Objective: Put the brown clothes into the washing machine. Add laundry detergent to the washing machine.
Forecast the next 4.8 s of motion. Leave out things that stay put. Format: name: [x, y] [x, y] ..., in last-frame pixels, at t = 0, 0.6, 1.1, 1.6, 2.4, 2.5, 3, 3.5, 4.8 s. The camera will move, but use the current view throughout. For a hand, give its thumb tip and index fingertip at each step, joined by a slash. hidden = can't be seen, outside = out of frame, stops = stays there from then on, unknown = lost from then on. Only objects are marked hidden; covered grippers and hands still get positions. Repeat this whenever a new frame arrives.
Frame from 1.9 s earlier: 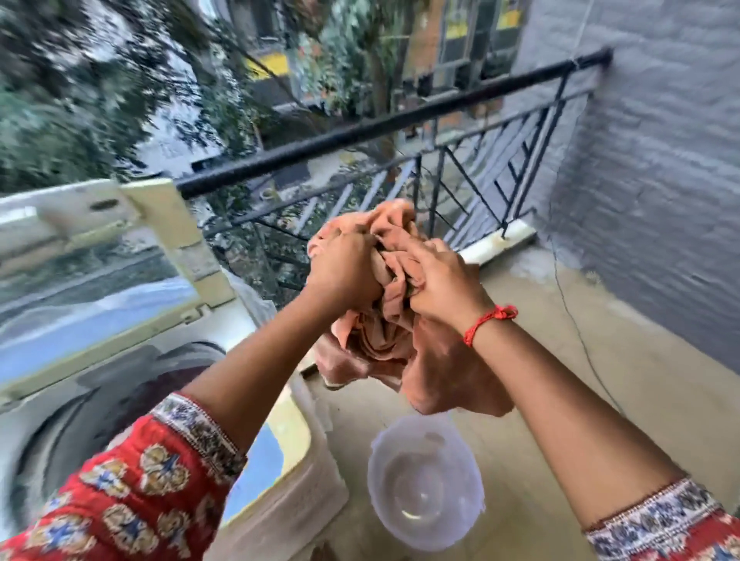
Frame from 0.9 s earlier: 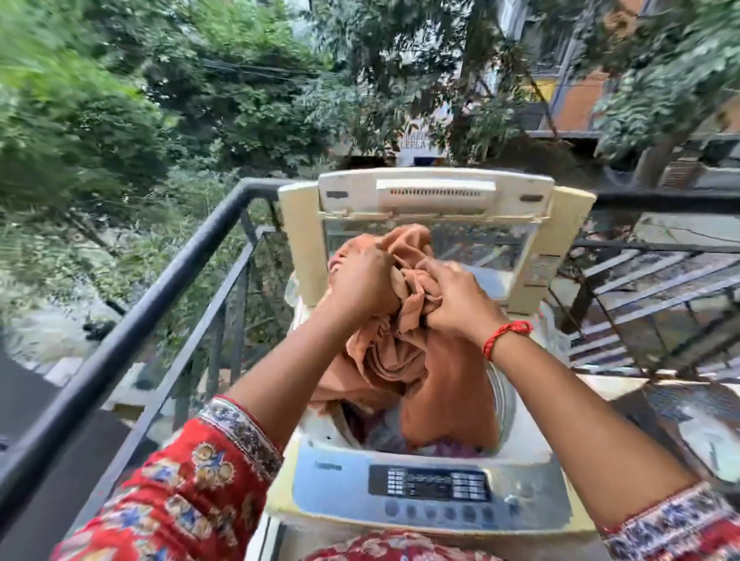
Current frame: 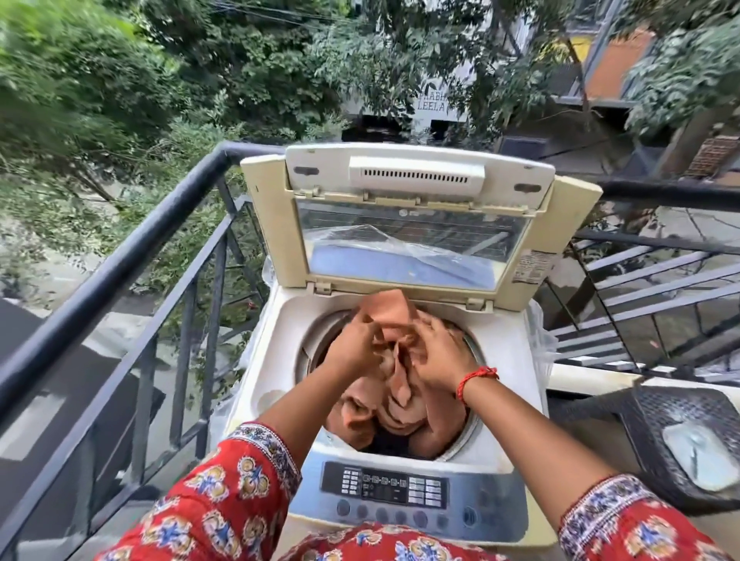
left hand: [384, 356]/[379, 342] [394, 324]/[389, 318] [390, 274]/[386, 276] [385, 312]/[389, 328] [372, 326]/[389, 328] [368, 330]/[388, 333] [363, 330]/[385, 345] [509, 317]/[521, 330] [677, 431]/[657, 426]
right hand: [410, 361]/[404, 329] [414, 323]/[410, 302] [449, 245]/[449, 238] [414, 325]/[413, 324] [417, 338]/[411, 331] [416, 343]/[409, 336] [421, 344]/[411, 341] [629, 385]/[622, 379] [698, 481]/[710, 487]

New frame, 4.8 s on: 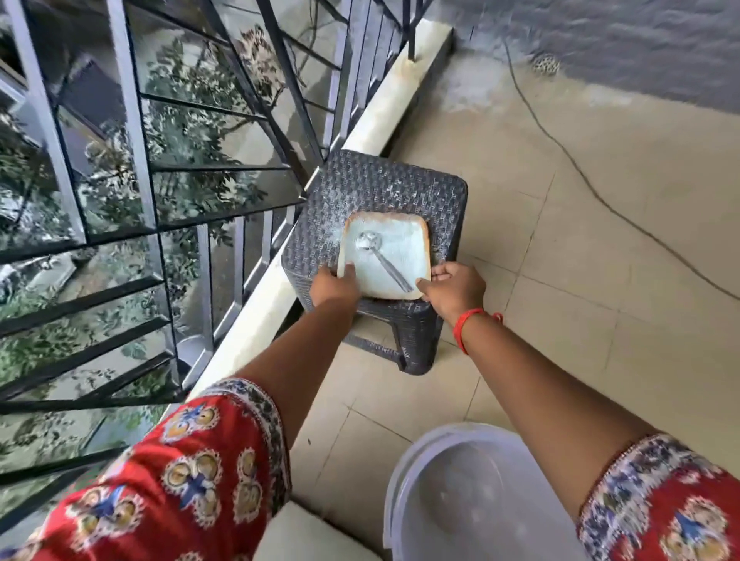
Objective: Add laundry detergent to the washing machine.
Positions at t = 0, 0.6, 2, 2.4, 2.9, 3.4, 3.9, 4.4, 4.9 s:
square detergent tub: [385, 256] outside hidden hidden hidden hidden hidden hidden hidden
small detergent spoon: [383, 259] [383, 259] outside outside outside outside outside outside outside
left hand: [347, 263]/[337, 274] [55, 553]/outside unknown
right hand: [415, 284]/[425, 277] [314, 507]/[333, 501] unknown

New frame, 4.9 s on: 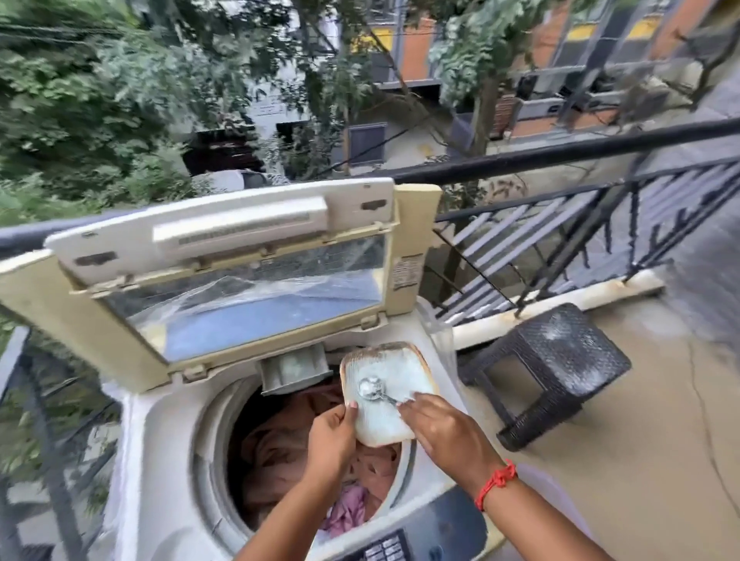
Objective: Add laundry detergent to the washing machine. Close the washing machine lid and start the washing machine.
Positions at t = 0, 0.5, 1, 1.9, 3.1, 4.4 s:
square detergent tub: [388, 393] [555, 379] [609, 380] [581, 363] [575, 363] [575, 363]
small detergent spoon: [383, 394] [573, 366] stops
left hand: [354, 401]/[365, 428] [517, 370]/[512, 397] [581, 364]/[574, 366] [574, 358]/[557, 347] [402, 390]/[384, 354] [289, 430]/[283, 388]
right hand: [412, 425]/[400, 412] [584, 390]/[599, 386] [624, 407]/[624, 414] [586, 382]/[584, 386] [433, 355]/[418, 353] [312, 421]/[306, 383]

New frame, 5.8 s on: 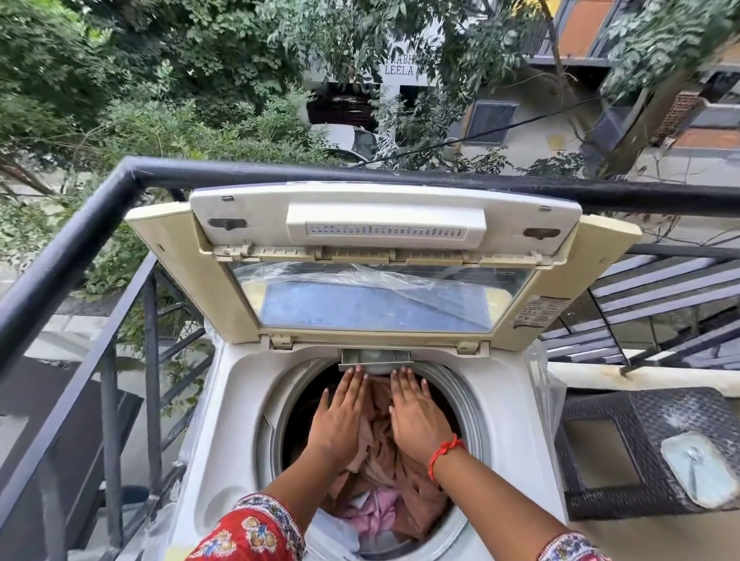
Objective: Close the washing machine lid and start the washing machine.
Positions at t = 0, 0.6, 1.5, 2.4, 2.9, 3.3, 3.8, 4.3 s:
washing machine lid: [382, 272] [382, 272] [382, 272] [380, 281] [381, 297] [389, 326] [375, 379] [374, 436]
left hand: [351, 418]/[361, 371] [355, 402]/[359, 358] [391, 288]/[386, 230] [355, 214]/[344, 161] [354, 259]/[340, 205] [354, 330]/[334, 297] [343, 501]/[343, 462] outside
right hand: [395, 437]/[398, 398] [390, 398]/[394, 357] [415, 276]/[409, 221] [411, 203]/[409, 174] [417, 237]/[410, 213] [419, 326]/[425, 310] [413, 510]/[400, 471] outside

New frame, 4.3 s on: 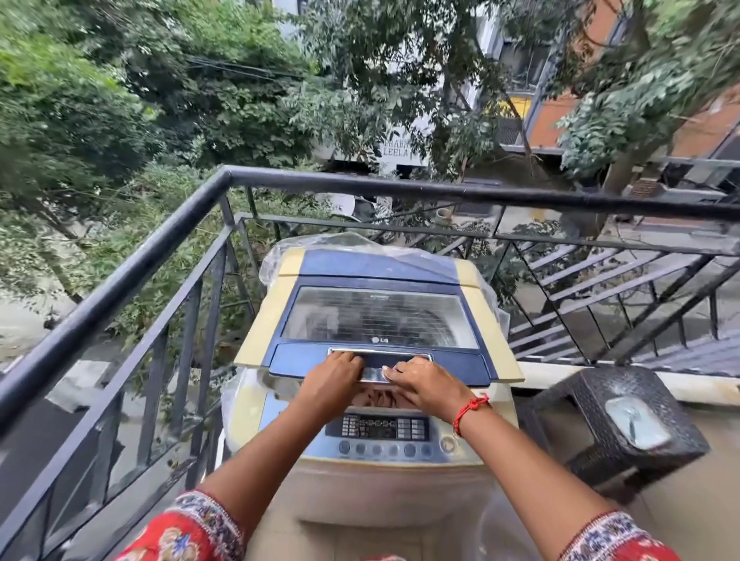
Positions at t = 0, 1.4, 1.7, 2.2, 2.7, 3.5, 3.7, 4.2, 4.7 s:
left hand: [364, 380]/[355, 372] [369, 403]/[353, 400] stops
right hand: [393, 385]/[385, 377] [418, 398]/[412, 388] [454, 433]/[454, 418] [463, 440]/[457, 417] [459, 440]/[456, 417] [450, 448]/[449, 418] [445, 453]/[450, 418] [463, 437]/[453, 417] [460, 438]/[453, 417]

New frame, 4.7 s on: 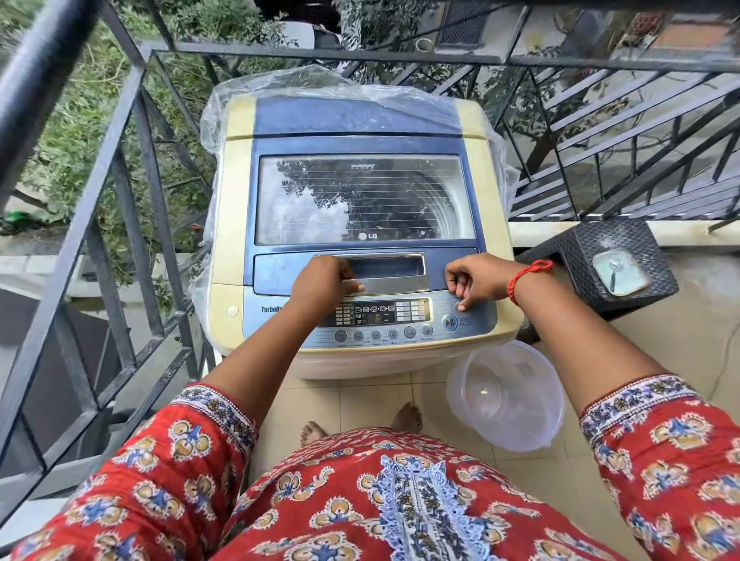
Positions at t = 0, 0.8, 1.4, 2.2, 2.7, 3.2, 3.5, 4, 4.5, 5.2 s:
left hand: [363, 287]/[348, 286] [364, 287]/[350, 285] [364, 286]/[347, 284] [349, 246]/[367, 269] [355, 246]/[375, 268] stops
right hand: [464, 315]/[457, 295] [449, 329]/[455, 295] [422, 288]/[432, 289] [395, 249]/[375, 268] stops

